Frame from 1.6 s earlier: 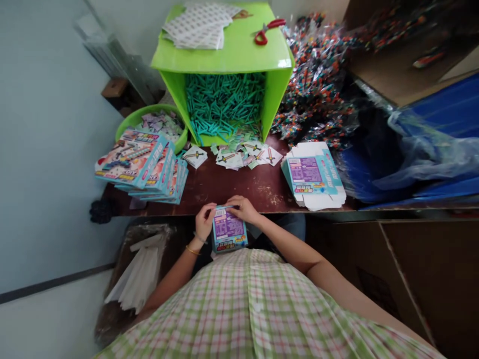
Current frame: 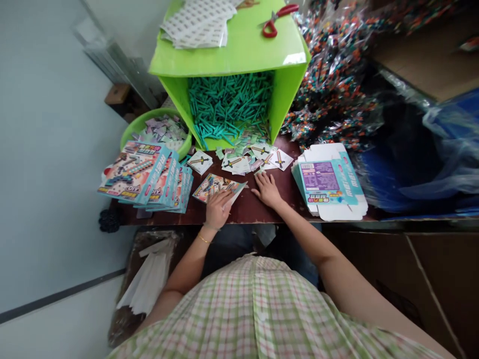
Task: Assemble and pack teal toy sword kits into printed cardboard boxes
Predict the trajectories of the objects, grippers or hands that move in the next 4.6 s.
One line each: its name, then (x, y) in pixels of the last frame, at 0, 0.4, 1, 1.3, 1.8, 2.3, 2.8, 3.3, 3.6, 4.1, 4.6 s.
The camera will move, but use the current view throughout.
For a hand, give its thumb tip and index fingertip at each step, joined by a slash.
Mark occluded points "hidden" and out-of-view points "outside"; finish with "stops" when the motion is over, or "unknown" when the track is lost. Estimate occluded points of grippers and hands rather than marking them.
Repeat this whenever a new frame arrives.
white sword picture card: (281, 160) (281, 160) (281, 157) (272, 180) (270, 201) (219, 205) hidden hidden hidden hidden hidden
clear bag of colored beads: hidden hidden hidden hidden hidden hidden hidden (303, 135) (277, 186) stops
clear bag of colored beads: hidden hidden hidden hidden hidden hidden hidden hidden (330, 120) (253, 192) (304, 202)
right hand: (251, 187)/(252, 176) (256, 223)/(249, 217) (266, 158)/(274, 154) (269, 186)/(271, 180) (276, 203)/(270, 204) (233, 205)/(223, 202) (282, 153)/(278, 149) (308, 123)/(307, 122) (330, 117)/(327, 121) (253, 198)/(258, 185) (281, 181)/(281, 194)

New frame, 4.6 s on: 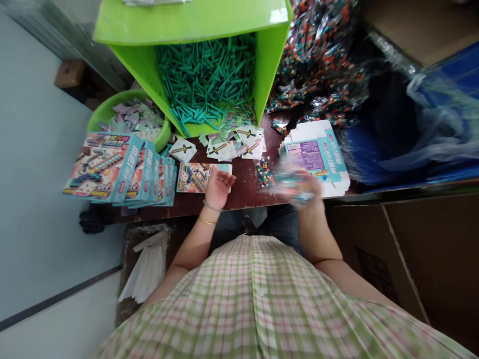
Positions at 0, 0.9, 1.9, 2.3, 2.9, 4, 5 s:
clear bag of colored beads: (264, 173) (225, 199) (221, 186) (212, 189) (211, 182) (260, 175) hidden
black plastic pegboard: hidden (255, 177) (221, 181) (204, 178) (204, 174) (256, 173) hidden
teal plastic T-shaped tool: hidden hidden hidden hidden (207, 177) (273, 182) hidden
left hand: (214, 163)/(225, 172) (230, 193)/(227, 191) (216, 170)/(218, 170) (209, 177)/(206, 176) (209, 173)/(207, 173) (200, 175)/(203, 172) unknown
right hand: (267, 165)/(268, 179) (262, 187)/(255, 170) (218, 174)/(220, 174) (211, 117)/(212, 109) (212, 183)/(208, 179) (273, 182)/(268, 170) (215, 207)/(212, 202)

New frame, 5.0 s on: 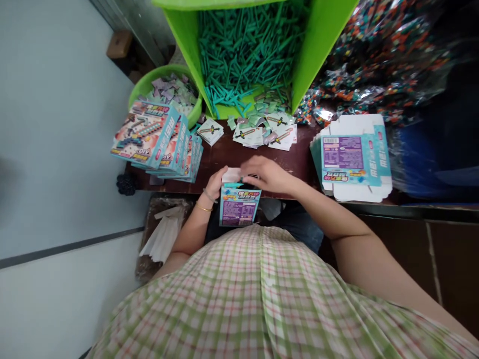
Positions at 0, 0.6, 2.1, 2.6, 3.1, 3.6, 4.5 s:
teal printed cardboard kit box: hidden (243, 204) (242, 207) (242, 203) (246, 160) (241, 167) (242, 166)
right hand: (237, 188)/(234, 184) (251, 191)/(246, 192) (232, 201)/(232, 205) (260, 173)/(245, 180) (251, 154)/(248, 154) (239, 157)/(232, 155) (247, 161)/(237, 155)

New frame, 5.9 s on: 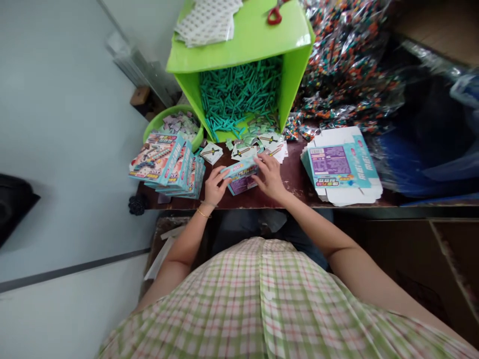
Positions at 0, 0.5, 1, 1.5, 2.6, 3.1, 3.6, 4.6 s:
teal printed cardboard kit box: (242, 177) (268, 190) (146, 145) stops
teal printed cardboard kit box: (339, 165) (339, 165) (339, 165) (339, 165) (335, 163) (286, 172) (243, 191) (240, 213)
left hand: (230, 175)/(230, 169) (256, 198)/(250, 182) (133, 152)/(131, 147) (175, 166)/(173, 157) (273, 188)/(274, 183) (273, 170)/(278, 173) (240, 176)/(215, 158) unknown
right hand: (251, 174)/(249, 160) (275, 187)/(273, 184) (259, 203)/(254, 199) (259, 211)/(255, 210) (326, 166)/(349, 155) (294, 173)/(311, 158) (250, 192)/(252, 176) (244, 183)/(237, 180)

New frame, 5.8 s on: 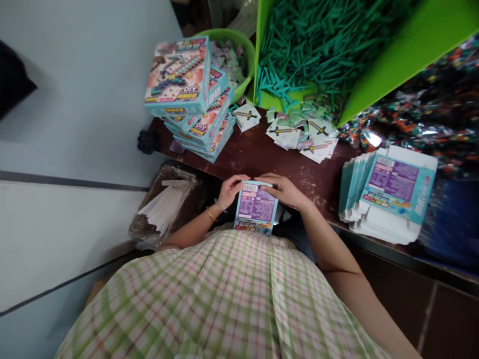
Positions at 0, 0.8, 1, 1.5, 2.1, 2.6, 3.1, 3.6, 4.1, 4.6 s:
teal printed cardboard kit box: (256, 207) (256, 205) (263, 188) (271, 160) (263, 163) (255, 150) (248, 152) (258, 152) (265, 156) (264, 160)
white sword picture card: hidden hidden hidden (324, 143) (305, 165) (309, 166) (294, 179) (319, 178) (305, 151) hidden
left hand: (245, 179)/(246, 180) (250, 181)/(249, 177) (251, 165)/(251, 159) (263, 178)/(263, 170) (274, 168)/(276, 164) (245, 149)/(242, 163) (238, 151)/(238, 154) (246, 147)/(246, 147) (252, 152)/(254, 152) (252, 162)/(255, 157)
right hand: (260, 185)/(254, 178) (275, 185)/(273, 185) (282, 178)/(284, 164) (294, 154)/(290, 149) (307, 155)/(302, 150) (300, 143)/(295, 144) (283, 192)/(289, 179) (330, 176)/(327, 183) (311, 148)/(305, 147) (329, 125)/(325, 122)

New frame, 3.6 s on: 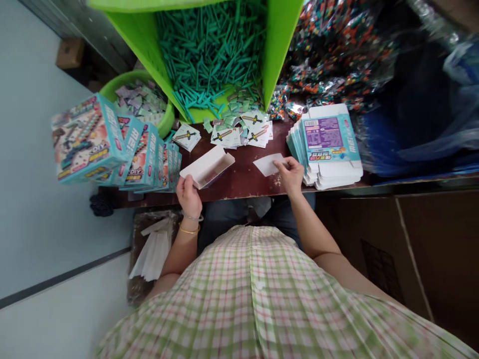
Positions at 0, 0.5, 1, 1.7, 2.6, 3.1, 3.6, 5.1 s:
white sword picture card: (268, 165) (231, 155) hidden hidden hidden hidden hidden hidden
clear bag of colored beads: hidden hidden hidden (231, 155) (267, 172) (274, 163) (207, 169) (215, 168)
black plastic pegboard: hidden hidden hidden hidden hidden (284, 157) (207, 165) (219, 161)
left hand: (188, 172)/(193, 169) (195, 173)/(201, 171) (198, 182)/(203, 175) (237, 160)/(239, 158) (272, 173)/(265, 174) (273, 164)/(271, 166) (209, 163)/(205, 164) (215, 161)/(214, 161)
right hand: (274, 159)/(277, 165) (236, 150)/(233, 149) (254, 117)/(252, 116) (253, 167)/(247, 164) (381, 79)/(387, 80) (298, 155)/(295, 146) (198, 3)/(185, 1) (221, 172)/(230, 168)

